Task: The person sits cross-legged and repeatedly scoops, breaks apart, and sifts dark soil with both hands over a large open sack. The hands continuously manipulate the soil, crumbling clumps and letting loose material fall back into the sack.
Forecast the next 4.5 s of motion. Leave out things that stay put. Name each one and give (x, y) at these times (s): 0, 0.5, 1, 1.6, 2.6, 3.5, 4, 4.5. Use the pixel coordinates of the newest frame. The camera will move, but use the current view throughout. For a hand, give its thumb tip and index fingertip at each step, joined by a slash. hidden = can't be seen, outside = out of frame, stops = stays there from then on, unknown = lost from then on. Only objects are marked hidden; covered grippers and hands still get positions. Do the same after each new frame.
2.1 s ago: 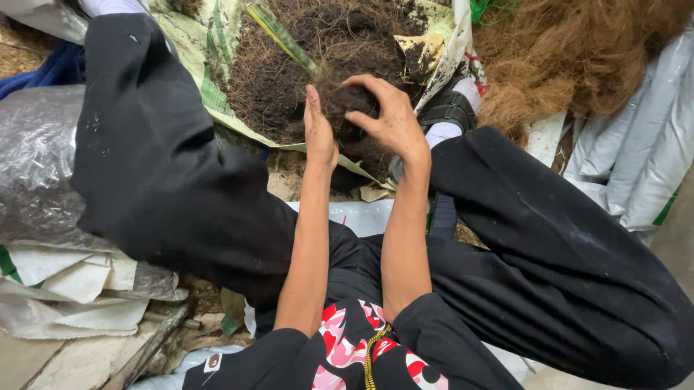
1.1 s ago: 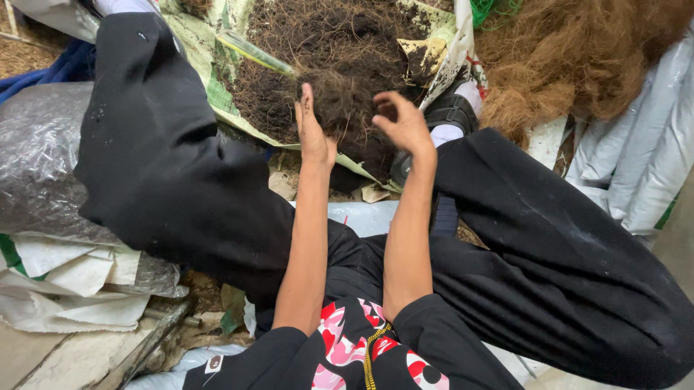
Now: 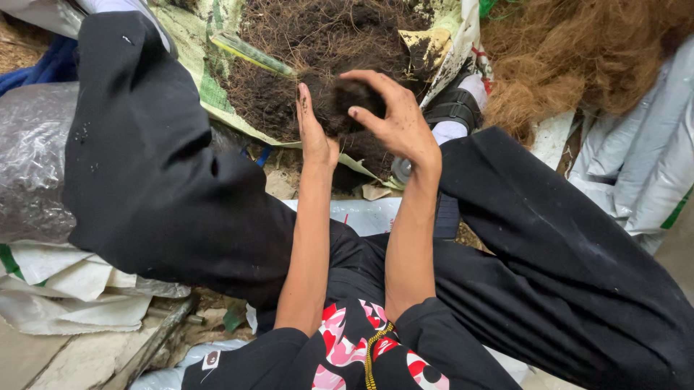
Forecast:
snake plant cutting with soil ball: (320, 94) (312, 79) (313, 104) (345, 97) (287, 92) (330, 97) (336, 93) (320, 92)
left hand: (300, 91)/(307, 79) (316, 88)/(296, 81) (332, 90)/(331, 98) (366, 94)/(344, 88) (304, 85)/(281, 74) (305, 84)/(318, 72) (325, 90)/(318, 79) (336, 107)/(313, 81)
right hand: (354, 114)/(350, 78) (333, 80)/(333, 62) (355, 87)/(316, 101) (379, 83)/(334, 64) (308, 112)/(331, 71) (359, 88)/(374, 63) (357, 119)/(354, 81) (353, 124)/(354, 90)

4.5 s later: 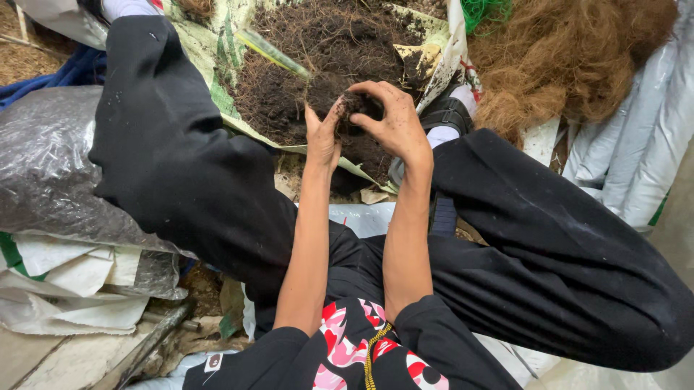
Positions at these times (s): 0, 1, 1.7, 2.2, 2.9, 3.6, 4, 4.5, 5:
snake plant cutting with soil ball: (324, 93) (321, 93) (329, 103) (328, 106) (305, 102) (326, 108) (335, 100) (335, 102) (305, 105)
left hand: (339, 108)/(317, 86) (341, 104)/(315, 82) (352, 95)/(334, 85) (345, 93)/(336, 97) (325, 97)/(302, 84) (298, 95)/(317, 84) (310, 97)/(325, 85) (318, 105)/(321, 94) (319, 95)/(310, 91)
right hand: (355, 121)/(356, 90) (357, 113)/(358, 80) (370, 90)/(333, 90) (362, 96)/(329, 102) (329, 126)/(337, 94) (364, 101)/(372, 84) (364, 102)/(362, 73) (354, 111)/(352, 82) (339, 88)/(320, 81)

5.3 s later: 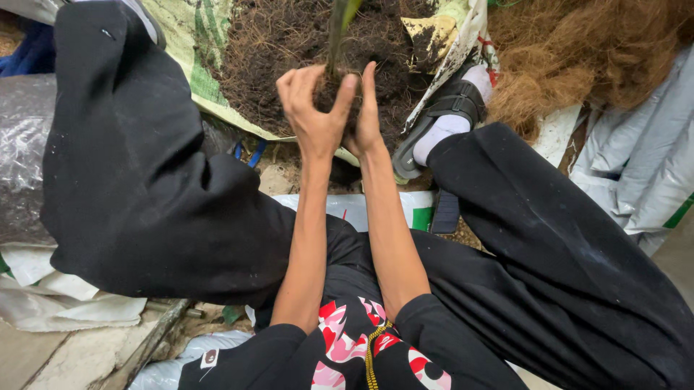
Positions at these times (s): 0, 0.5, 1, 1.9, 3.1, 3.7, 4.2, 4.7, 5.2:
left hand: (355, 81)/(333, 72) (347, 86)/(339, 86) (352, 82)/(333, 82) (353, 80)/(325, 65) (292, 80)/(287, 76) (320, 100)/(308, 68) (335, 97)/(316, 69) (323, 94)/(304, 72) (336, 103)/(313, 76)
right hand: (375, 70)/(333, 82) (376, 68)/(328, 83) (366, 77)/(329, 84) (360, 81)/(337, 72) (359, 86)/(364, 86) (350, 116)/(343, 74) (366, 119)/(356, 79) (343, 116)/(350, 84) (364, 104)/(365, 81)

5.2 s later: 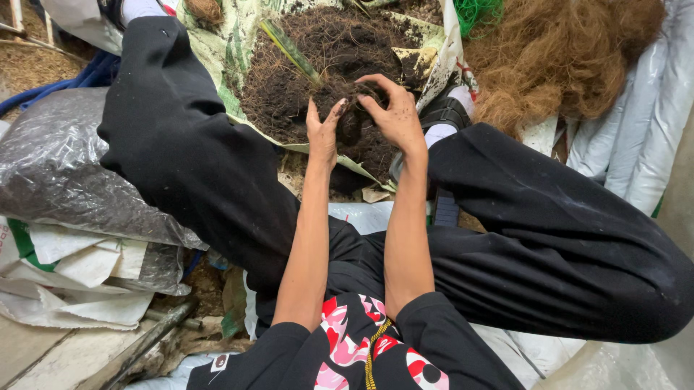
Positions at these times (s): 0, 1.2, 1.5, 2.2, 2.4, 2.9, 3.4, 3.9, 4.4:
snake plant cutting with soil ball: (331, 96) (308, 103) (306, 104) (337, 106) (339, 103) (327, 101) (321, 100) (325, 91) (322, 103)
left hand: (339, 108)/(320, 93) (321, 103)/(290, 108) (317, 101)/(295, 103) (317, 100)/(316, 94) (322, 99)/(324, 89) (342, 107)/(318, 92) (326, 102)/(321, 91) (320, 100)/(313, 93) (338, 87)/(331, 94)
right hand: (363, 101)/(363, 84) (364, 108)/(382, 87) (326, 132)/(352, 109) (352, 120)/(349, 91) (357, 114)/(358, 87) (351, 119)/(350, 85) (336, 123)/(337, 99) (329, 102)/(337, 75) (353, 93)/(321, 101)

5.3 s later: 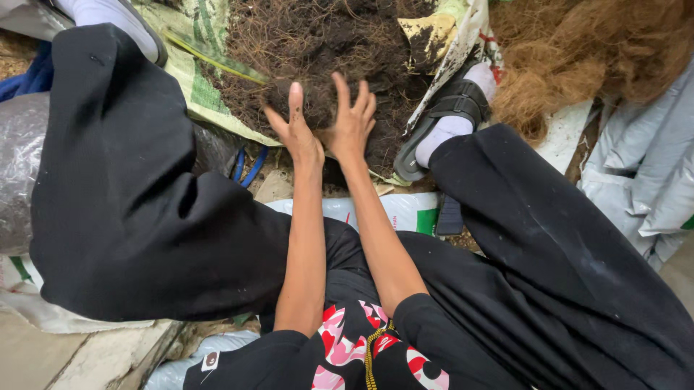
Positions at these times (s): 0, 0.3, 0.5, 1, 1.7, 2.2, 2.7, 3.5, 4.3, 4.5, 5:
snake plant cutting with soil ball: (287, 94) (308, 99) (301, 97) (328, 102) (313, 104) (314, 103) (296, 98) (326, 102) (314, 106) (310, 102) (297, 99)
left hand: (295, 89)/(264, 86) (289, 89)/(279, 86) (316, 94)/(295, 78) (301, 89)/(311, 74) (323, 103)/(315, 81) (322, 102)/(311, 83) (313, 99)/(280, 96) (305, 97)/(297, 89) (337, 110)/(311, 85) (334, 110)/(307, 85) (261, 102)/(297, 81)
right hand: (321, 133)/(339, 82) (328, 114)/(333, 94) (354, 99)/(361, 89) (335, 131)/(334, 92) (329, 131)/(332, 102) (354, 100)/(349, 79) (320, 135)/(334, 128) (355, 98)/(367, 80) (347, 111)/(341, 80) (347, 114)/(341, 84) (323, 103)/(343, 65)

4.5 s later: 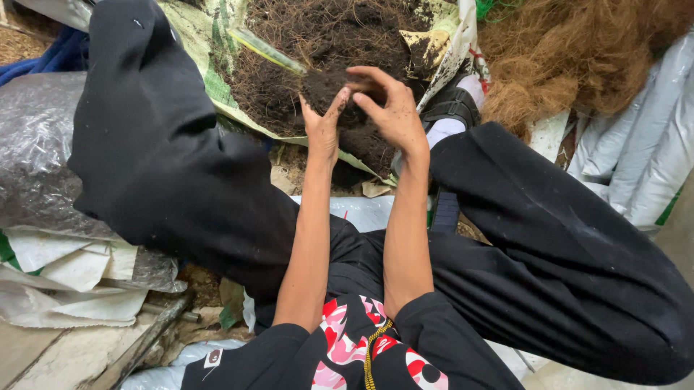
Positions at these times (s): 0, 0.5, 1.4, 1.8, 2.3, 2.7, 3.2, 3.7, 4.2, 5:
snake plant cutting with soil ball: (322, 89) (308, 91) (331, 97) (338, 94) (324, 86) (322, 90) (329, 106) (330, 98) (319, 97) (323, 94)
left hand: (344, 97)/(318, 77) (275, 90)/(307, 77) (312, 85)/(319, 75) (315, 89)/(316, 82) (329, 96)/(309, 85) (343, 99)/(319, 80) (313, 95)/(306, 96) (309, 94)/(320, 83) (334, 100)/(323, 85) (315, 100)/(307, 85)
right hand: (358, 99)/(354, 72) (330, 98)/(351, 64) (380, 77)/(381, 89) (354, 99)/(357, 71) (370, 89)/(369, 67) (332, 127)/(356, 97) (360, 107)/(367, 102) (350, 118)/(348, 91) (347, 123)/(347, 94) (338, 91)/(335, 74)

